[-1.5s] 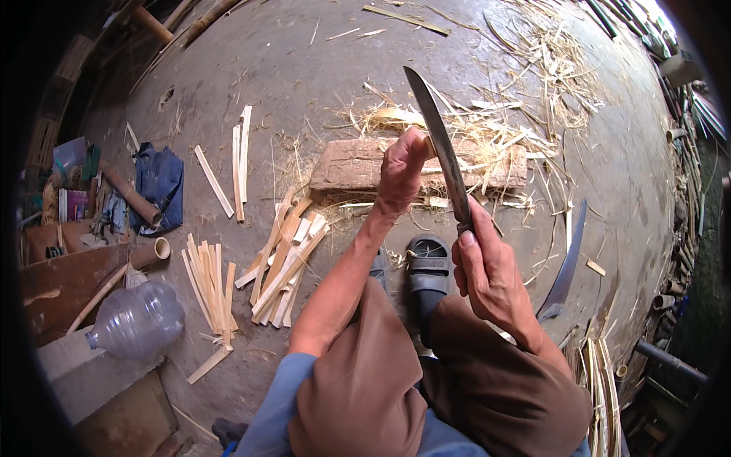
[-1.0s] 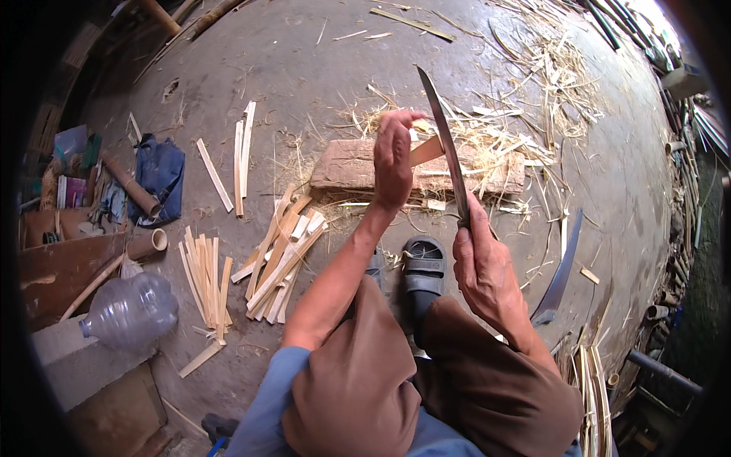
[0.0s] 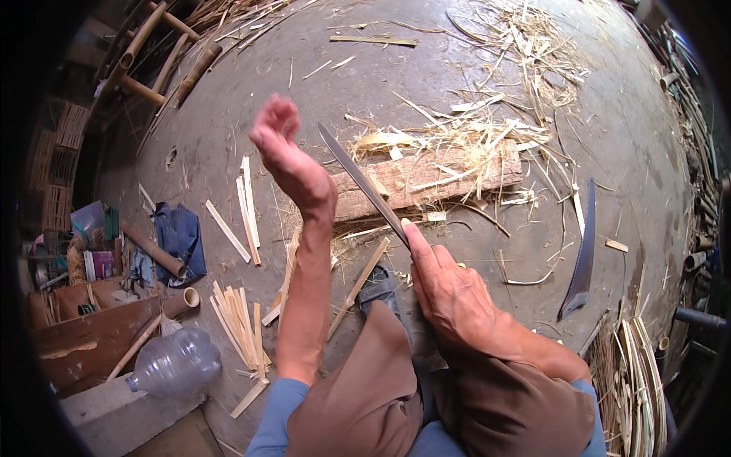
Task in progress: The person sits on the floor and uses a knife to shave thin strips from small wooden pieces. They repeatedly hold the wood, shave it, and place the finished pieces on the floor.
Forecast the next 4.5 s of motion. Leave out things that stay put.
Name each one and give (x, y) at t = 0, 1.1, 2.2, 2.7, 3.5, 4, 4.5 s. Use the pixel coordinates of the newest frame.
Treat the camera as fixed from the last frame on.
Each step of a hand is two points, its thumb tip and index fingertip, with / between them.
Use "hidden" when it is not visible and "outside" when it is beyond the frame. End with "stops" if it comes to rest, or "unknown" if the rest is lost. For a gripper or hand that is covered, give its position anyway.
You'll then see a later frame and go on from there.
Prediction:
long knife: (368, 191) (398, 187) (407, 193) (399, 207) (427, 228) (451, 239) (443, 221)
flat bamboo slat: (378, 186) (394, 180) (376, 191) (387, 196) (394, 243) (416, 248) (415, 241)
left hand: (264, 133)/(292, 99) (376, 176)/(398, 186) (434, 94)/(430, 83) (422, 105)/(416, 107) (432, 193)/(410, 189) (452, 209)/(429, 205) (443, 199)/(426, 195)
right hand: (418, 275)/(413, 221) (434, 266)/(428, 221) (437, 265)/(430, 218) (428, 261)/(424, 218) (444, 271)/(437, 244) (463, 275)/(454, 257) (462, 260)/(463, 254)

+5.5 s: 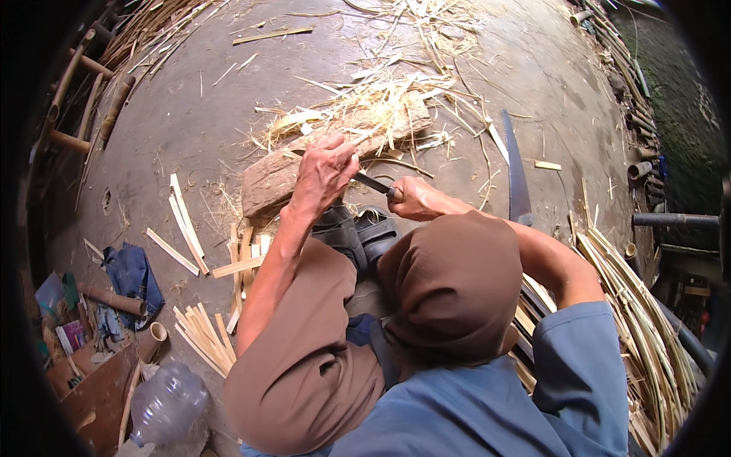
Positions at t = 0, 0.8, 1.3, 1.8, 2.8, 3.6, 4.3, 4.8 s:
long knife: (368, 181) (363, 193) (356, 205) (344, 215) (254, 211) (305, 183) (331, 196) (325, 189)
flat bamboo slat: hidden (341, 159) (338, 168) (328, 172) (251, 185) (246, 194) (270, 230) (270, 230)
thin bamboo strip: hidden hidden hidden hidden hidden (277, 143) (359, 187) (364, 165)
left hand: (354, 159)/(342, 161) (340, 174)/(329, 177) (330, 194)/(319, 201) (322, 193)/(311, 203) (214, 196)/(218, 196) (213, 199)/(217, 197) (217, 265)/(194, 276) (344, 197)/(334, 193)
right hand: (395, 201)/(400, 205) (391, 208)/(395, 210) (392, 216)/(393, 219) (386, 223)/(387, 217) (299, 228)/(309, 225) (329, 209)/(339, 214) (368, 218)/(381, 215) (367, 163)/(365, 174)

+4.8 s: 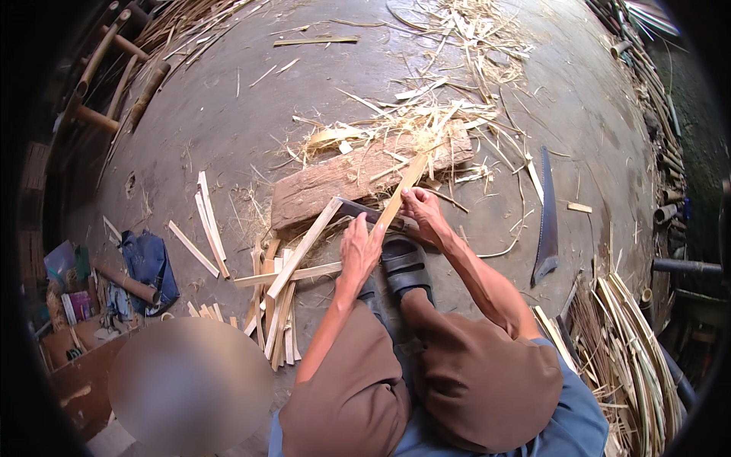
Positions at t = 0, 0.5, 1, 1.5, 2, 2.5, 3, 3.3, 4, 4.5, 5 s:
long knife: (368, 214) (368, 214) (368, 214) (368, 214) (380, 218) (374, 196) (308, 236) (344, 209) (335, 144) (345, 185) (345, 187)
flat bamboo slat: (305, 247) (305, 247) (305, 247) (305, 247) (304, 253) (261, 239) (271, 233) (262, 221) (333, 182) (365, 213) (368, 212)
thin bamboo strip: (402, 191) (375, 226) (364, 257) (231, 293) hidden hidden hidden hidden hidden hidden hidden
left hand: (379, 224)/(369, 216) (368, 253)/(365, 263) (354, 287)/(346, 299) (240, 324)/(243, 329) (272, 281)/(277, 282) (228, 254)/(224, 250) (247, 251)/(229, 241) (246, 221)/(239, 206) (322, 181)/(338, 181) (354, 211)/(370, 219) (358, 212)/(376, 218)
right hand: (406, 190)/(402, 200) (391, 179)/(384, 192) (358, 213)/(354, 223) (388, 216)/(387, 202) (409, 232)/(415, 220) (407, 238)/(410, 231) (352, 251)/(360, 251) (374, 234)/(375, 236) (389, 216)/(372, 172) (386, 227)/(380, 216) (387, 230)/(382, 221)

